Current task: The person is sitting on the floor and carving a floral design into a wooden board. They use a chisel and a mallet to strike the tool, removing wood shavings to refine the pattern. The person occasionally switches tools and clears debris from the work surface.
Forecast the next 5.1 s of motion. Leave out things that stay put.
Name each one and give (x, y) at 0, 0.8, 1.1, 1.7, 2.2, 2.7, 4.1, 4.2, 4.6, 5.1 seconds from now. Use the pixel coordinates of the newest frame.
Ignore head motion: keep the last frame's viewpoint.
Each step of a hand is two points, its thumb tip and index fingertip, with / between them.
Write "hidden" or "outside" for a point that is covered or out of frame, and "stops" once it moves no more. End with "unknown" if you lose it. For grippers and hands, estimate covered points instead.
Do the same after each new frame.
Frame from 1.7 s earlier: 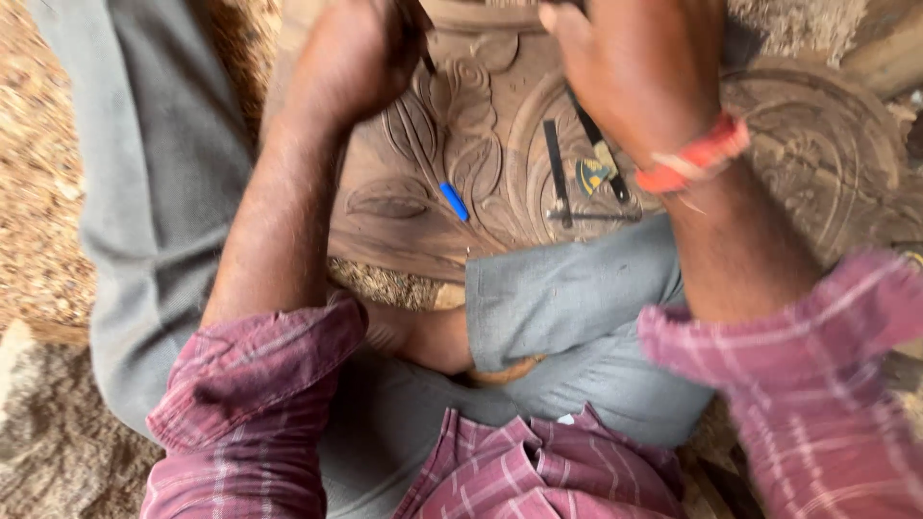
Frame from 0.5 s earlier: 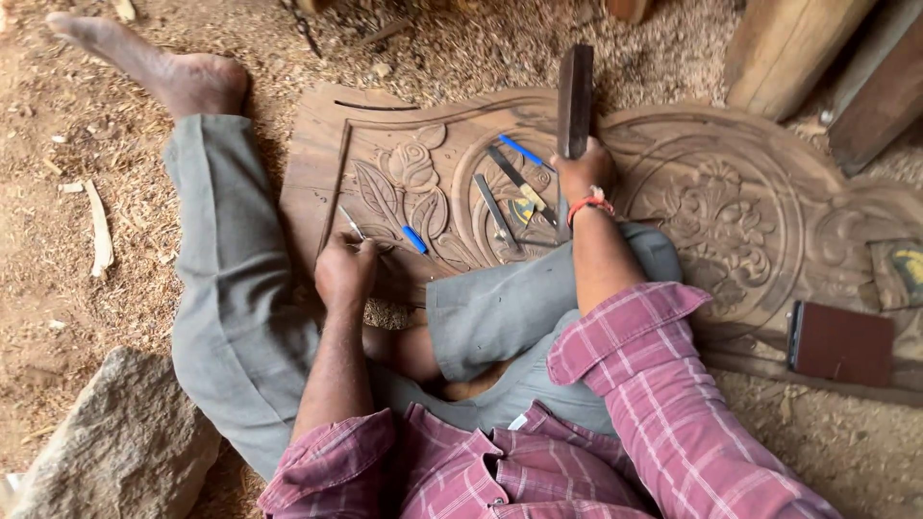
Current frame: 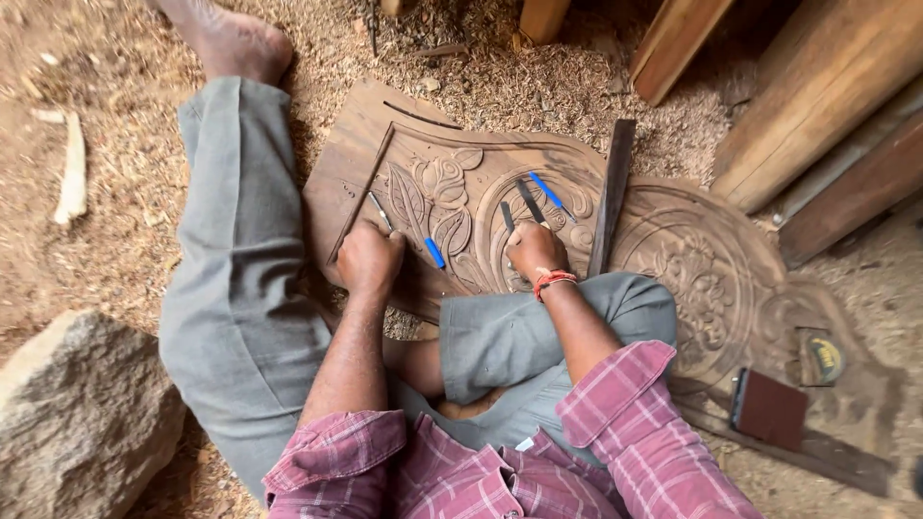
thin metal carving chisel: (384, 215) (361, 173) (361, 165) (351, 163) (348, 159) (358, 163) (350, 168) (356, 169) (384, 174) (426, 226)
flat steel scraper blade: (509, 221) (501, 178) (472, 149) (455, 175) (459, 138) (460, 173) hidden hidden (599, 202) (546, 196)
small folded sandpaper piece: (533, 237) (533, 237) (533, 237) (533, 237) (533, 237) (533, 237) (533, 237) (533, 237) (533, 237) (491, 248)
left hand: (397, 234)/(376, 236) (393, 199)/(382, 205) (394, 196)/(382, 202) (395, 193)/(384, 200) (391, 187)/(381, 196) (394, 192)/(383, 198) (393, 196)/(380, 201) (397, 196)/(382, 199) (425, 206)/(415, 200) (540, 271)/(554, 257)
right hand: (509, 248)/(512, 244) (470, 167)/(475, 159) (436, 138)/(438, 130) (427, 150)/(423, 154) (425, 134)/(421, 130) (420, 159)/(414, 153) (443, 178)/(435, 178) (453, 160)/(449, 154) (583, 197)/(587, 189) (562, 221)/(561, 217)

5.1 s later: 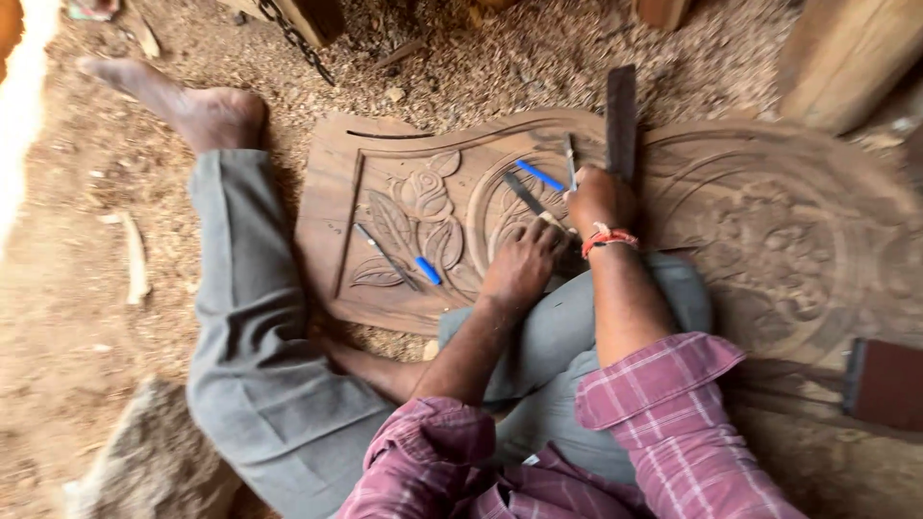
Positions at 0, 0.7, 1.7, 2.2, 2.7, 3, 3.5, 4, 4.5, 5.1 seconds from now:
flat steel scraper blade: (571, 163) (533, 174) (520, 184) (518, 187) (517, 191) (513, 190) (513, 189) (515, 197) (513, 193) (474, 205)
small folded sandpaper piece: (506, 238) (456, 274) (376, 210) (374, 180) (374, 185) (378, 181) (385, 187) (382, 184) (382, 216) (386, 214)
left hand: (550, 259)/(565, 240) (440, 270)/(433, 261) (390, 210)/(384, 215) (391, 175)/(376, 183) (388, 177)/(377, 184) (391, 174)/(382, 184) (390, 177)/(379, 188) (390, 173)/(382, 185) (397, 208)/(388, 219) (406, 209)/(397, 215)
right hand: (573, 194)/(574, 189) (528, 197)/(530, 180) (520, 205)/(526, 196) (521, 209)/(528, 199) (518, 207)/(526, 198) (516, 207)/(523, 199) (516, 207)/(522, 198) (517, 211)/(521, 202) (517, 208)/(523, 199) (482, 218)/(484, 211)

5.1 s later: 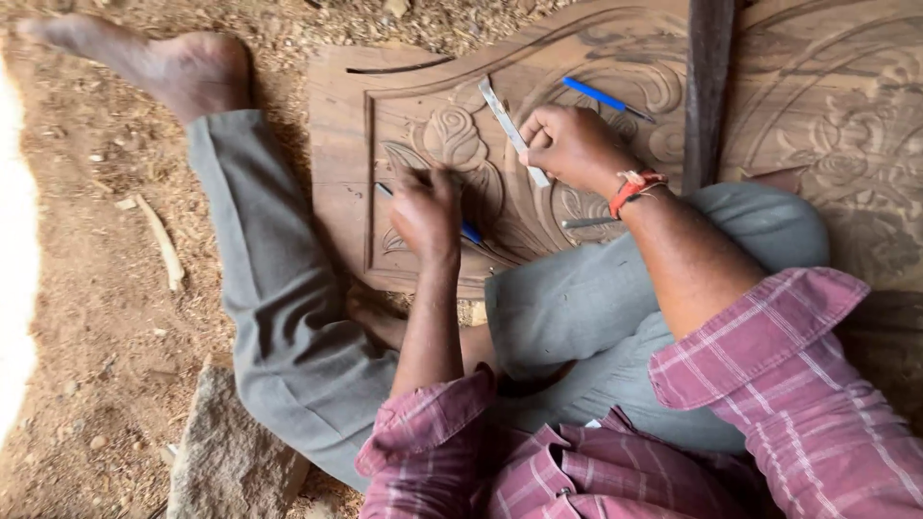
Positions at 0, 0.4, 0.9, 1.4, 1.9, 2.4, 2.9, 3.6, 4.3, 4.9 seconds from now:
long dark wooden mallet bar: (708, 87) (708, 87) (708, 87) (708, 87) (708, 87) (708, 87) (708, 87) (708, 87) (708, 87) outside
thin metal carving chisel: (387, 192) (387, 192) (387, 192) (387, 192) (387, 192) (387, 192) (359, 197) (354, 194) (402, 204) (394, 211)
flat steel scraper blade: (513, 133) (512, 135) (513, 136) (517, 131) (536, 124) (506, 96) stops
small folded sandpaper piece: (414, 172) (395, 144) (401, 138) (417, 168) (504, 232) (454, 229) (407, 149) (407, 152) (521, 203) (521, 203)
left hand: (433, 164)/(425, 173) (410, 132)/(398, 142) (416, 127)/(401, 140) (425, 162)/(413, 175) (509, 240)/(507, 236) (446, 237)/(443, 220) (386, 210)/(385, 212) (393, 198)/(386, 206) (417, 225)/(403, 240) (416, 228)/(396, 227)
right hand: (527, 155)/(528, 144) (525, 157)/(528, 143) (526, 156)/(529, 146) (533, 156)/(535, 146) (550, 150)/(561, 136) (469, 254)/(452, 240) (416, 155)/(402, 142) (427, 139)/(411, 144) (525, 176)/(521, 157) (664, 39)/outside

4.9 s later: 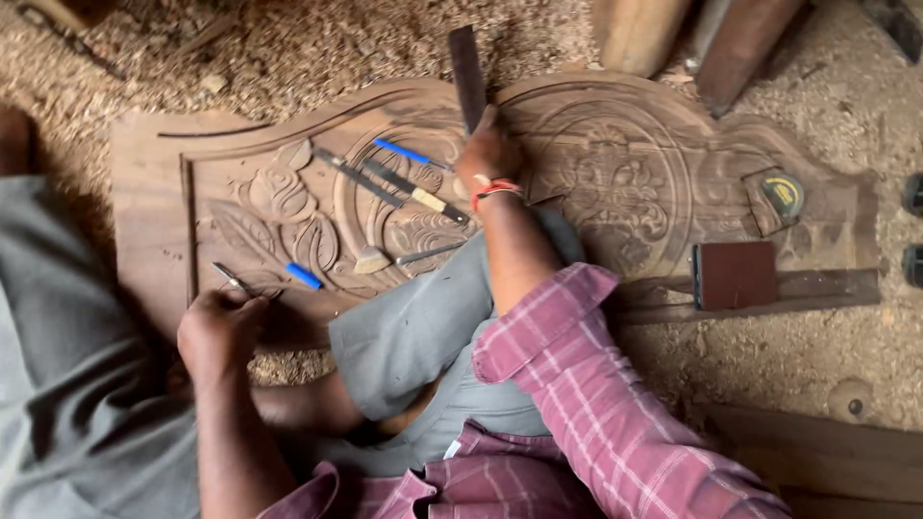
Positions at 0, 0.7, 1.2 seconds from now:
long dark wooden mallet bar: (469, 94) (327, 124) (309, 142)
thin metal carving chisel: (235, 281) (175, 194) (198, 184)
left hand: (261, 295)/(237, 296) (250, 201)/(233, 196) (254, 189)/(236, 184)
right hand: (466, 145)/(491, 114) (371, 142)/(367, 105) (358, 138)/(356, 119)

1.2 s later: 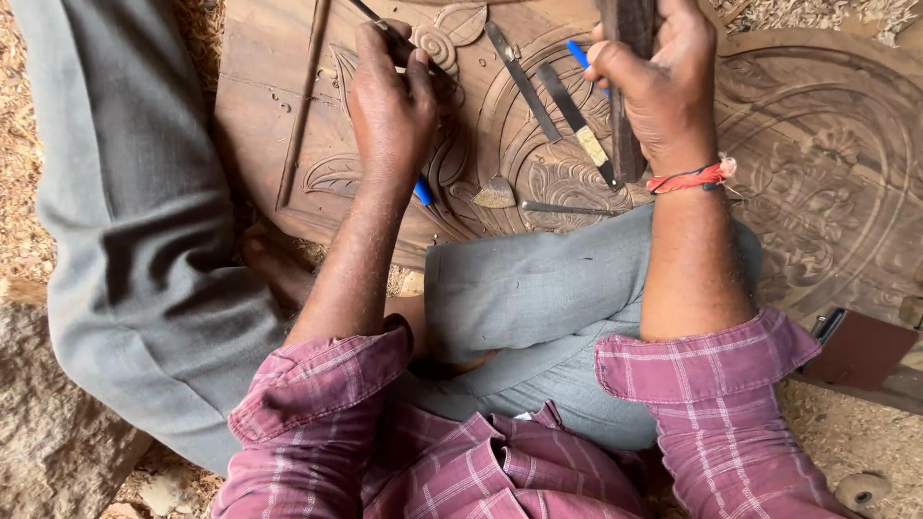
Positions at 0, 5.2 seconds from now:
long dark wooden mallet bar: (629, 58) (607, 34)
left hand: (416, 49)/(399, 34) (492, 28)/(488, 29)
right hand: (597, 40)/(605, 9) (585, 80)/outside

